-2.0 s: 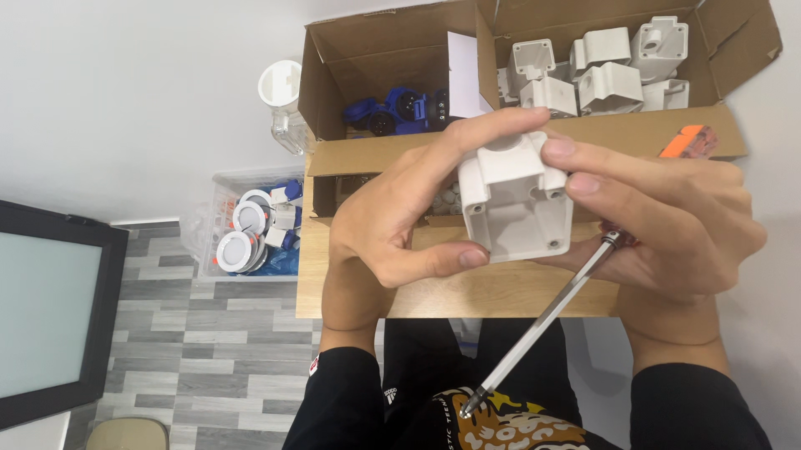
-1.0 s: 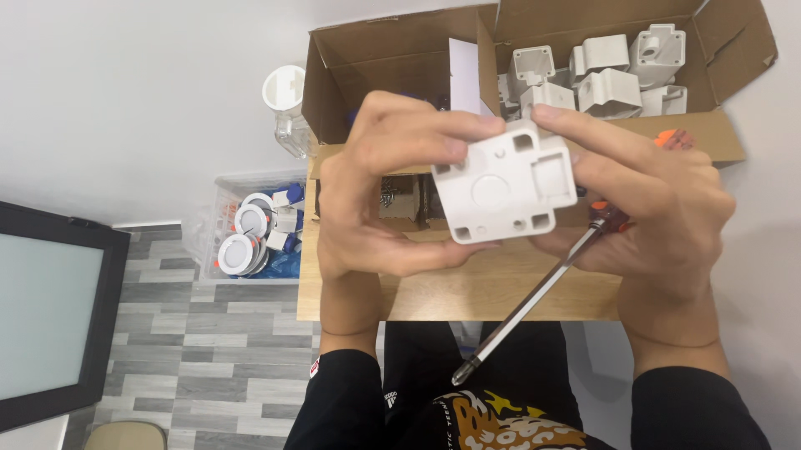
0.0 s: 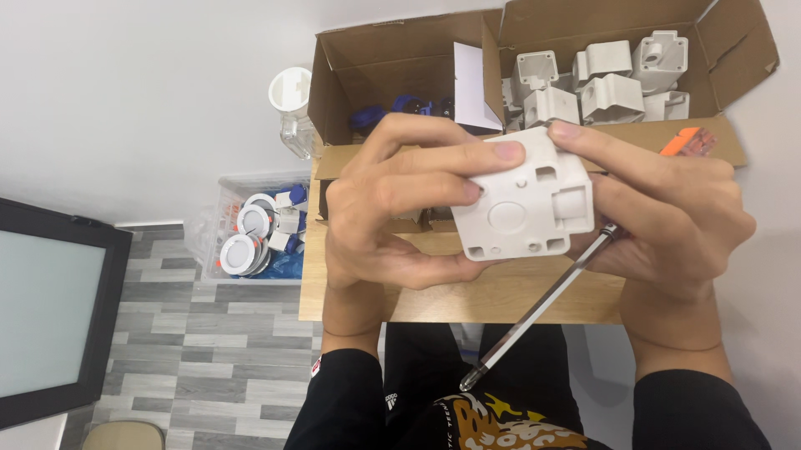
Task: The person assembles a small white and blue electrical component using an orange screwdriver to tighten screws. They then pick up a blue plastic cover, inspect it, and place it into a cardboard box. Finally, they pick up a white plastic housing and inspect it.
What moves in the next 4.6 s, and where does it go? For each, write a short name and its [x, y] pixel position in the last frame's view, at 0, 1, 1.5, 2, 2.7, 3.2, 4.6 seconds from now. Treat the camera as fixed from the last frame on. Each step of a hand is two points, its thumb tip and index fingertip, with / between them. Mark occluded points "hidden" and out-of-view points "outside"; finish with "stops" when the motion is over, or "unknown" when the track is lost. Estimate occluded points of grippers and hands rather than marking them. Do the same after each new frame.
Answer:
white plastic housing: [521, 195] [532, 184] [530, 180] [529, 182] [527, 180] [528, 186] [524, 204]
orange-handled screwdriver: [588, 254] [598, 248] [597, 248] [598, 248] [599, 247] [602, 250] [602, 263]
left hand: [501, 238]/[471, 195] [504, 231]/[476, 181] [505, 227]/[476, 175] [510, 229]/[474, 181] [507, 224]/[473, 174] [509, 229]/[469, 187] [507, 230]/[465, 218]
right hand: [563, 214]/[593, 194] [618, 169]/[596, 191] [621, 163]/[588, 189] [620, 165]/[584, 192] [622, 157]/[581, 188] [622, 162]/[585, 193] [619, 163]/[590, 211]

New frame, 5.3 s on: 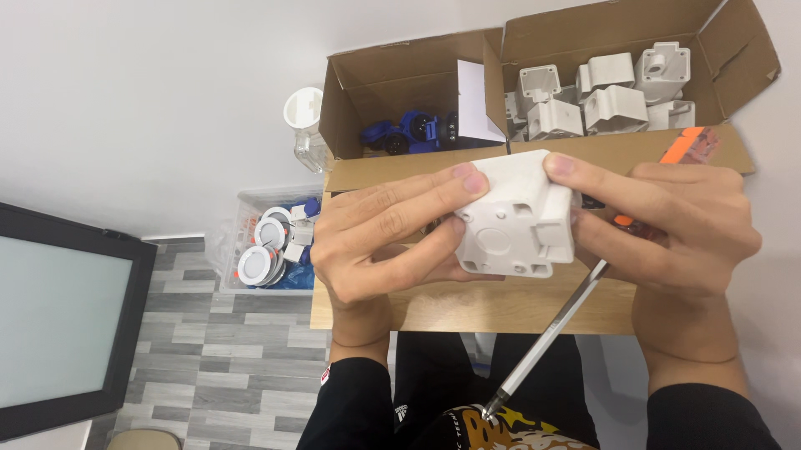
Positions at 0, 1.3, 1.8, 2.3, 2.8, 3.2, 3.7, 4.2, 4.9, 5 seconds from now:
white plastic housing: [514, 215] [514, 217] [512, 216] [510, 216] [509, 217] [509, 217] [510, 213] [512, 194] [520, 178] [520, 178]
orange-handled screwdriver: [597, 271] [597, 271] [594, 270] [595, 269] [594, 270] [593, 269] [594, 267] [596, 254] [599, 242] [599, 243]
left hand: [488, 237]/[457, 230] [495, 252]/[453, 235] [495, 246]/[457, 220] [496, 245]/[455, 221] [493, 245]/[456, 225] [497, 247]/[455, 224] [495, 242]/[456, 220] [519, 234]/[516, 227] [509, 219]/[518, 214] [510, 218]/[517, 216]
right hand: [603, 173]/[578, 212] [600, 172]/[573, 207] [590, 177]/[569, 201] [593, 175]/[568, 198] [588, 176]/[567, 196] [593, 176]/[569, 204] [598, 172]/[570, 206] [586, 180]/[575, 201] [606, 167]/[585, 184] [610, 164]/[587, 187]

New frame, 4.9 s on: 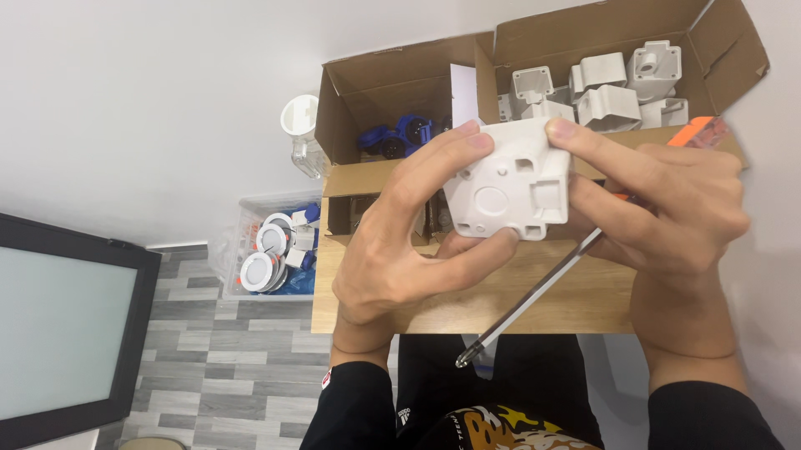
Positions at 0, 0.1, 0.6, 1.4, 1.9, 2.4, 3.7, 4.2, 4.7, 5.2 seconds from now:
white plastic housing: [508, 180] [508, 180] [509, 179] [508, 180] [504, 184] [503, 184] [595, 65] [606, 52] [568, 67] [568, 72]
orange-handled screwdriver: [588, 241] [588, 242] [592, 241] [594, 243] [591, 248] [592, 248] [672, 132] [635, 83] [587, 85] [598, 82]
left hand: [498, 220]/[505, 215] [499, 219]/[505, 217] [501, 218]/[515, 222] [498, 219]/[482, 169] [504, 228]/[470, 151] [492, 225]/[472, 152] [495, 201]/[464, 192] [503, 187]/[495, 191] [507, 188]/[495, 181] [511, 185]/[489, 180]
right hand: [592, 167]/[573, 184] [596, 164]/[576, 187] [571, 193]/[568, 185] [574, 184]/[571, 186] [550, 211]/[567, 190] [560, 199]/[570, 193] [597, 101]/[649, 60] [607, 66]/[636, 49] [554, 94]/[584, 74] [564, 88]/[583, 81]

